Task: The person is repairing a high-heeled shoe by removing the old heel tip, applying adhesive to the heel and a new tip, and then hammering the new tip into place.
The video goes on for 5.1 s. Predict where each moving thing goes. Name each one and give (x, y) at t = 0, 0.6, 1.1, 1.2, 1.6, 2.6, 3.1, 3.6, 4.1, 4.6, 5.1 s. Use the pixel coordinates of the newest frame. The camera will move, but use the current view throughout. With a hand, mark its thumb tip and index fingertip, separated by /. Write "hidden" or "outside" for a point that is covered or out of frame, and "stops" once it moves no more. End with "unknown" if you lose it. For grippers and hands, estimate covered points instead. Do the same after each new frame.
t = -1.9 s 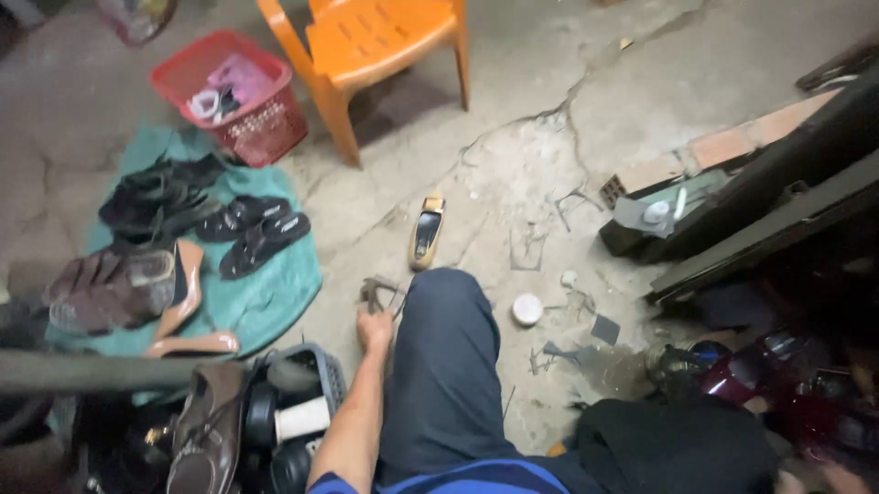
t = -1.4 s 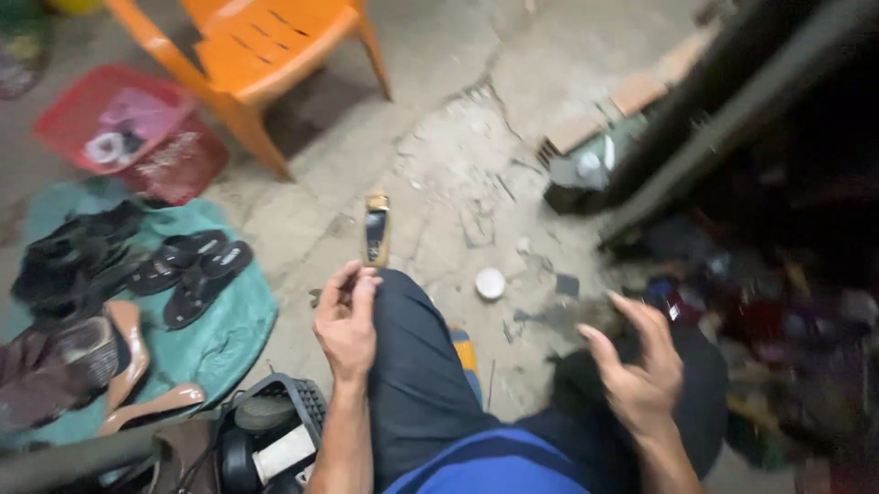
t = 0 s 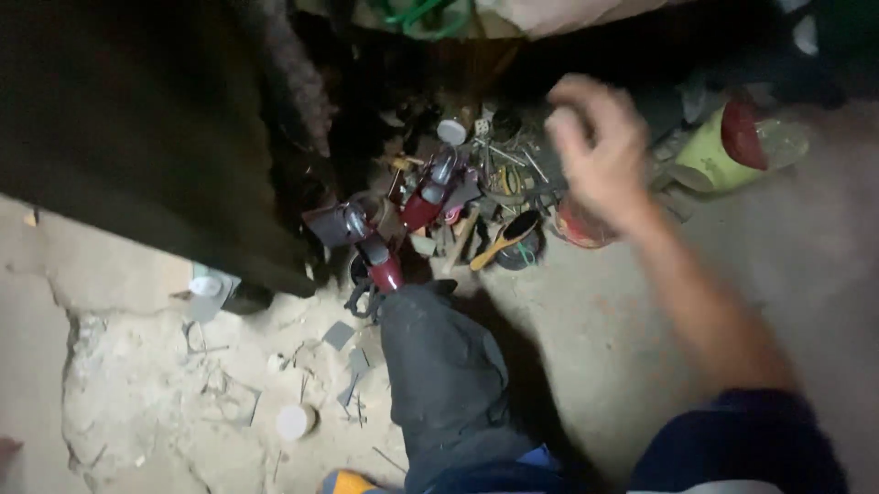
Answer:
tan high-heeled shoe: hidden hidden hidden hidden (258, 423) outside outside outside outside outside outside

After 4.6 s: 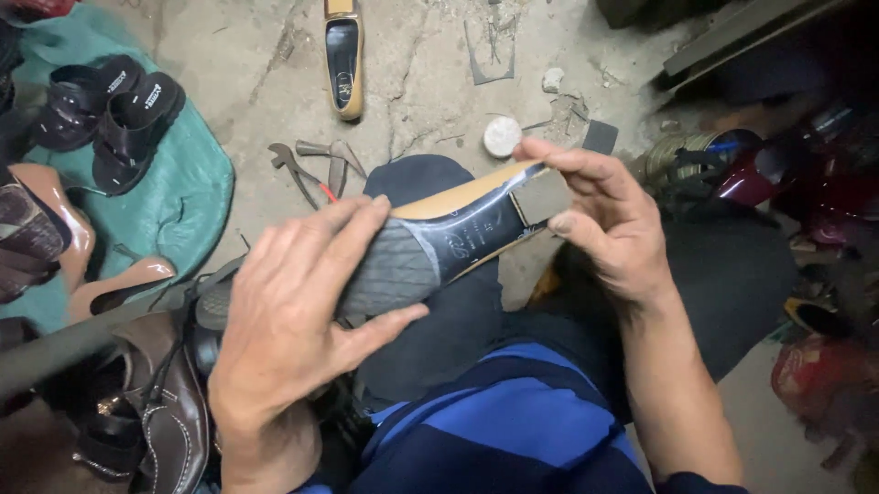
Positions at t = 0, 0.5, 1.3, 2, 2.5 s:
tan high-heeled shoe: (446, 236) (485, 243) (483, 279) (422, 261) (418, 262)
small rubber heel tip: (544, 196) (551, 248) (543, 298) (492, 265) (468, 287)
left hand: (426, 308)/(381, 205) (473, 332)/(412, 275) (472, 348)/(416, 300) (377, 319)/(374, 236) (473, 305)/(455, 220)
right hand: (553, 219)/(551, 165) (529, 278)/(593, 226) (532, 314)/(581, 286) (511, 288)/(503, 219) (497, 303)/(481, 246)

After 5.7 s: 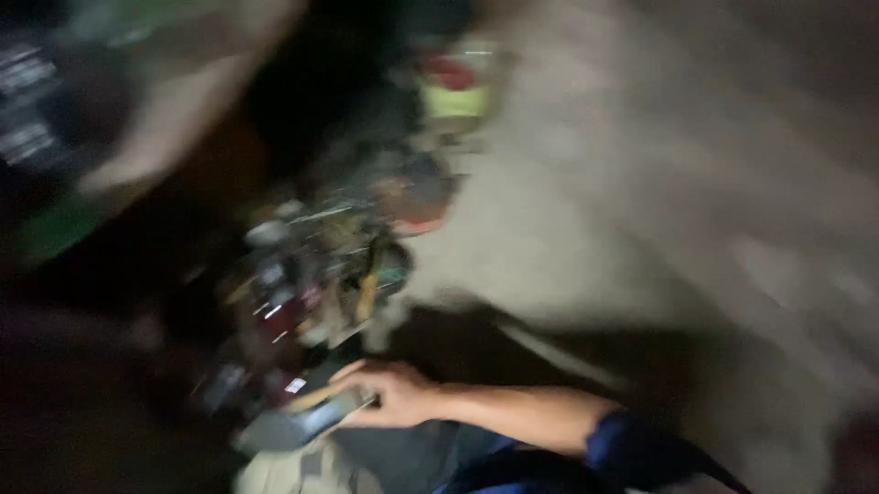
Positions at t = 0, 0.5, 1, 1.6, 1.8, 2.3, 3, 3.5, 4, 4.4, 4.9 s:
tan high-heeled shoe: (309, 416) (280, 475) (282, 473) (283, 473) (293, 467) (284, 468) (286, 462) (291, 460) stops
small rubber heel tip: hidden (318, 450) (324, 449) (331, 449) hidden hidden hidden hidden hidden (341, 432) (341, 433)
right hand: (346, 421)/(334, 389) (327, 463)/(303, 448) (341, 467)/(301, 447) (337, 471)/(304, 441) (354, 459)/(308, 442) (339, 466)/(305, 433) (347, 457)/(309, 430) stops

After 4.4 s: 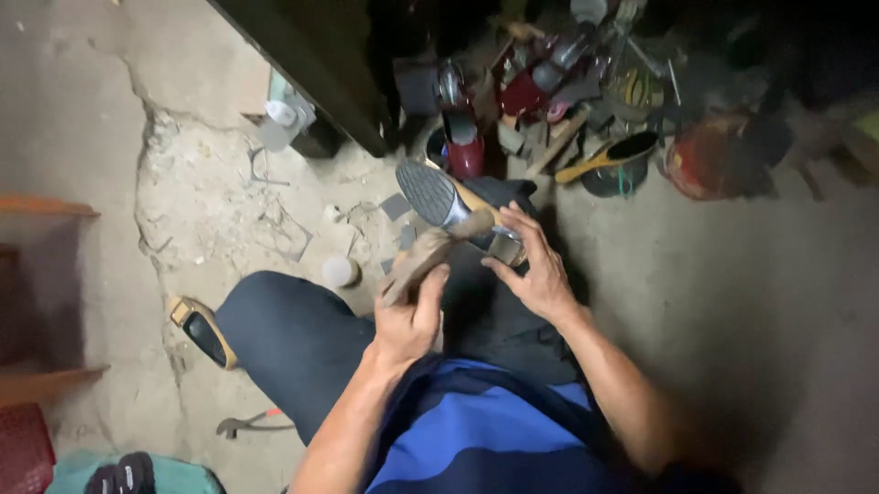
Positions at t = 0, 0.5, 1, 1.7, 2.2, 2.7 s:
wooden-handled hammer: (426, 257) (443, 257) (461, 257) (463, 281) (476, 278) (458, 271)
left hand: (445, 266)/(449, 245) (462, 258)/(468, 245) (475, 266)/(475, 258) (473, 297)/(485, 276) (481, 286)/(489, 277) (468, 284)/(473, 273)
right hand: (483, 264)/(500, 219) (483, 263)/(495, 221) (487, 263)/(497, 220) (492, 260)/(503, 220) (506, 256)/(513, 215) (501, 263)/(496, 225)

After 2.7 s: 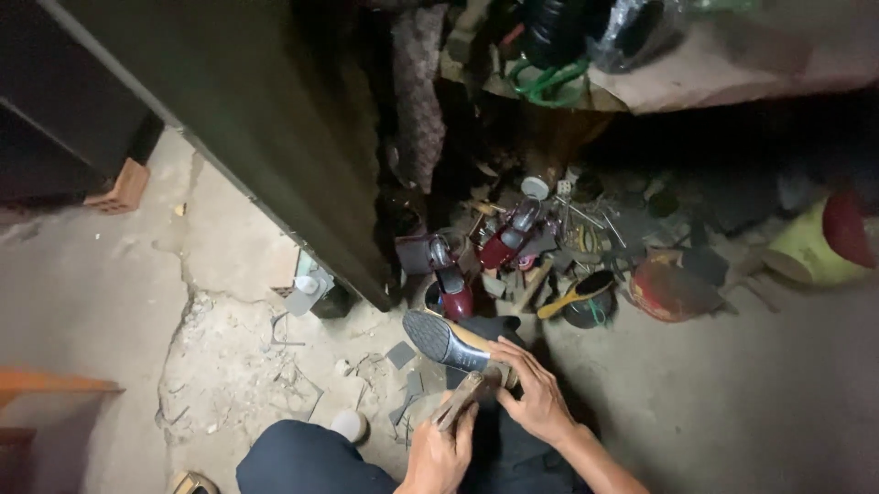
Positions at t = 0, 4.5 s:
right hand: (499, 388)/(488, 353) (477, 378)/(479, 352)

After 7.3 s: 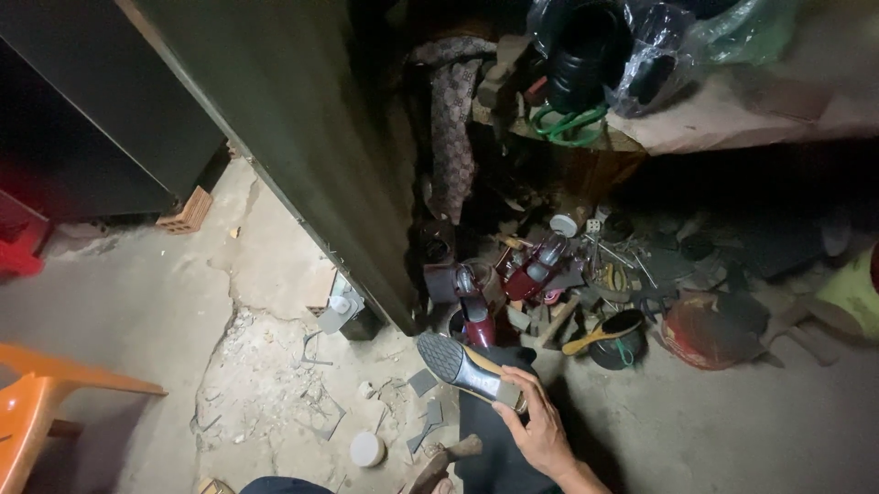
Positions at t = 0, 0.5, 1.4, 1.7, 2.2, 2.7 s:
wooden-handled hammer: hidden (437, 456) (435, 430) (434, 432) (432, 417) (437, 416)
right hand: (499, 404)/(502, 378) (496, 407)/(501, 379) (488, 405)/(490, 371) (488, 409)/(492, 374) (481, 408)/(489, 378) (486, 415)/(487, 380)

